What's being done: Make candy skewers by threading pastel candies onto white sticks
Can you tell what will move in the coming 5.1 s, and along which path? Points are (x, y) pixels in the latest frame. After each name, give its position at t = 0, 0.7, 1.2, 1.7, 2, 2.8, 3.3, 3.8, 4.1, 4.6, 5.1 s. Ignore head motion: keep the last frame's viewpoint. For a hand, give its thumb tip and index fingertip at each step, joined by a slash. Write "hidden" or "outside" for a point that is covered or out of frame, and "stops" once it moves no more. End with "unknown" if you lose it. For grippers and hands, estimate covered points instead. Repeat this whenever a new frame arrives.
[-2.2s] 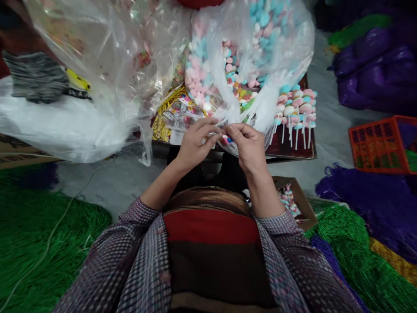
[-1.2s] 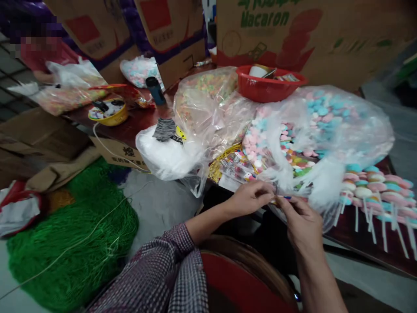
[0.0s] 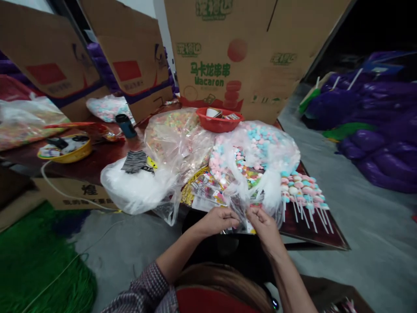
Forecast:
clear printed candy wrapper: (236, 221) (242, 218) (241, 210) (237, 202) (229, 195) (218, 187) (219, 190) (220, 192) (220, 193) (221, 195) (227, 202)
pastel candy skewer with blue tip: hidden hidden hidden hidden (297, 185) (285, 190) (265, 202) (261, 204) (263, 203) (260, 207) (256, 210)
left hand: (240, 223)/(237, 225) (239, 215)/(234, 219) (243, 209)/(233, 215) (237, 198)/(230, 205) (234, 196)/(225, 204) (218, 182)/(216, 195) (220, 187)/(219, 197) (221, 186)/(223, 195) (221, 186)/(222, 197) (223, 189)/(226, 198) (227, 200)/(231, 197)
right hand: (245, 212)/(244, 213) (250, 210)/(249, 213) (249, 209)/(246, 214) (264, 199)/(264, 214) (300, 190)/(304, 192) (293, 209)/(292, 209) (283, 223)/(281, 223) (285, 222)/(282, 221) (285, 221)/(282, 222) (287, 221)/(283, 221) (280, 223)/(277, 224)

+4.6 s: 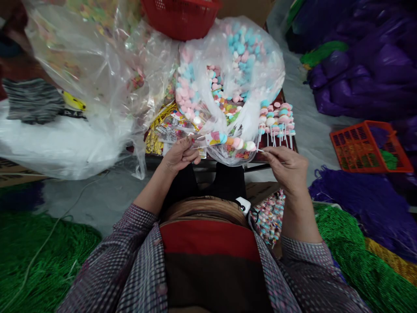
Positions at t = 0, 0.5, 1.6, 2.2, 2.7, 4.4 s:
clear printed candy wrapper: (194, 137) (201, 145) (206, 127) (201, 130) (209, 142) (242, 149)
pastel candy skewer with blue tip: (237, 143) (232, 147) (216, 142) (208, 138) (213, 147) (241, 155)
left hand: (195, 130)/(200, 140) (202, 142)/(206, 138) (219, 141)/(220, 141) (220, 127)/(214, 140) (228, 148)/(224, 150) (243, 174)/(229, 184)
right hand: (263, 151)/(258, 152) (256, 155)/(252, 156) (233, 161)/(227, 165) (223, 162)/(217, 167) (220, 160)/(213, 164) unknown

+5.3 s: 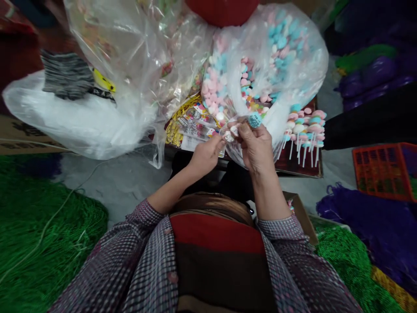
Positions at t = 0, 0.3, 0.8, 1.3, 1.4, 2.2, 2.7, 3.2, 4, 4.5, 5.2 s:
clear printed candy wrapper: (246, 126) (179, 98) (179, 103) (187, 103) (202, 105) (235, 115) (232, 116) (242, 131) (259, 129) (257, 122) (246, 182)
pastel candy skewer with blue tip: (241, 129) (180, 103) (180, 107) (186, 108) (201, 109) (232, 118) (231, 120) (240, 135) (256, 133) (254, 126) (245, 176)
gold twist tie: hidden hidden hidden (201, 109) (199, 122) (224, 130) (225, 136) (242, 151) (244, 148) (240, 144) (243, 153)
left hand: (227, 139)/(222, 146) (184, 116)/(189, 127) (182, 120)/(188, 127) (194, 118)/(192, 129) (206, 124)/(197, 132) (231, 135)/(222, 142) (234, 137)/(222, 143) (249, 151)/(235, 154) (246, 135)/(241, 156) (243, 137)/(239, 149) (242, 137)/(256, 127)
right hand: (240, 123)/(236, 121) (210, 115)/(206, 117) (207, 110)/(206, 111) (208, 113)/(206, 116) (201, 124)/(197, 125) (225, 137)/(221, 136) (228, 141)/(224, 141) (241, 152)/(238, 155) (248, 146)/(244, 152) (243, 146)/(237, 147) (244, 155)/(248, 160)

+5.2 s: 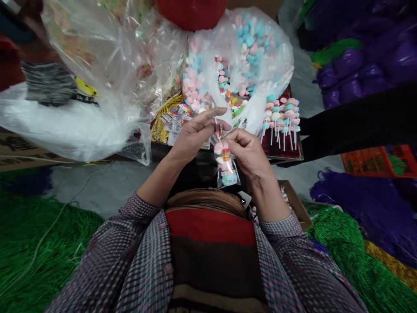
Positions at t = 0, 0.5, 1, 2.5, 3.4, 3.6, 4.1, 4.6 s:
clear printed candy wrapper: (225, 165) (214, 104) (216, 123) hidden hidden hidden hidden hidden
pastel candy skewer with blue tip: (224, 160) (216, 110) (217, 127) hidden hidden hidden hidden hidden
gold twist tie: (220, 139) (222, 126) (219, 135) hidden hidden hidden hidden hidden
clear printed candy wrapper: hidden hidden hidden hidden hidden (190, 119) (195, 115) (218, 127)
left hand: (217, 124)/(229, 115) (215, 139)/(220, 148) unknown
right hand: (220, 140)/(226, 145) (227, 129)/(225, 135) (225, 135)/(224, 142) (281, 194)/(285, 193) (250, 170)/(242, 166) (247, 173)/(240, 169) (239, 162)/(233, 160) (229, 128)/(229, 134)

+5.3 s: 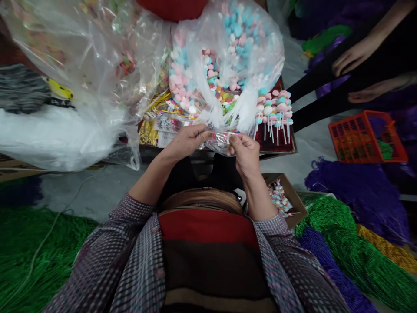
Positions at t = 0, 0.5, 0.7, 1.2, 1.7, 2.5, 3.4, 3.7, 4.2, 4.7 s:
clear printed candy wrapper: (216, 137) (218, 138) (215, 140) (218, 138) (197, 122) (181, 117) (204, 131) (203, 130) (198, 127) (194, 122)
pastel candy skewer with pink tip: hidden hidden hidden hidden (280, 106) (267, 116) (240, 103) (234, 103) (220, 127) (255, 124)
left hand: (216, 133)/(201, 142) (216, 135)/(205, 142) (216, 137)/(202, 146) (218, 136)/(212, 142) (208, 124)/(204, 127) (192, 122)/(191, 125) (203, 134)/(202, 135) (204, 135)/(204, 135) (210, 135)/(208, 134) (192, 128)/(192, 127)
right hand: (231, 133)/(231, 146) (231, 133)/(230, 140) (227, 137)/(227, 135) (234, 131)/(237, 151) (280, 112)/(282, 115) (271, 135)/(269, 137) (249, 130)/(243, 135) (247, 130)/(243, 134) (232, 141)/(230, 148) (260, 140)/(256, 142)

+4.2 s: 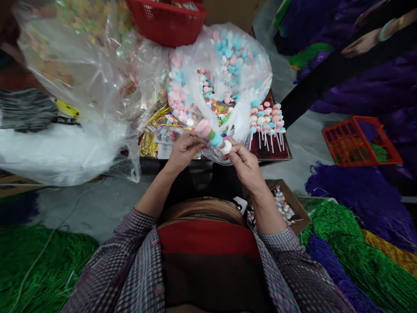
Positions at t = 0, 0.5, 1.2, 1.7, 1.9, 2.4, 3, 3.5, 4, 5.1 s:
clear printed candy wrapper: (195, 139) (191, 134) (195, 141) (196, 139) (197, 138) (200, 151) (208, 145) stops
pastel candy skewer with pink tip: (216, 138) (248, 134) (237, 149) (239, 146) (239, 146) (230, 157) (245, 151) (251, 153) (252, 151) (255, 154)
left hand: (207, 146)/(205, 145) (190, 140)/(190, 139) (197, 142)/(196, 146) (197, 143)/(196, 147) (198, 143)/(197, 146) (208, 148)/(205, 151) (208, 146)/(206, 148) (204, 147)/(203, 147) stops
right hand: (228, 151)/(226, 157) (253, 149)/(250, 151) (260, 154)/(259, 156) (259, 154)/(260, 157) (260, 154)/(261, 157) (253, 156)/(253, 159) (265, 159)/(262, 160) (267, 159)/(266, 160) (274, 159)/(268, 160) (272, 161)/(272, 161)

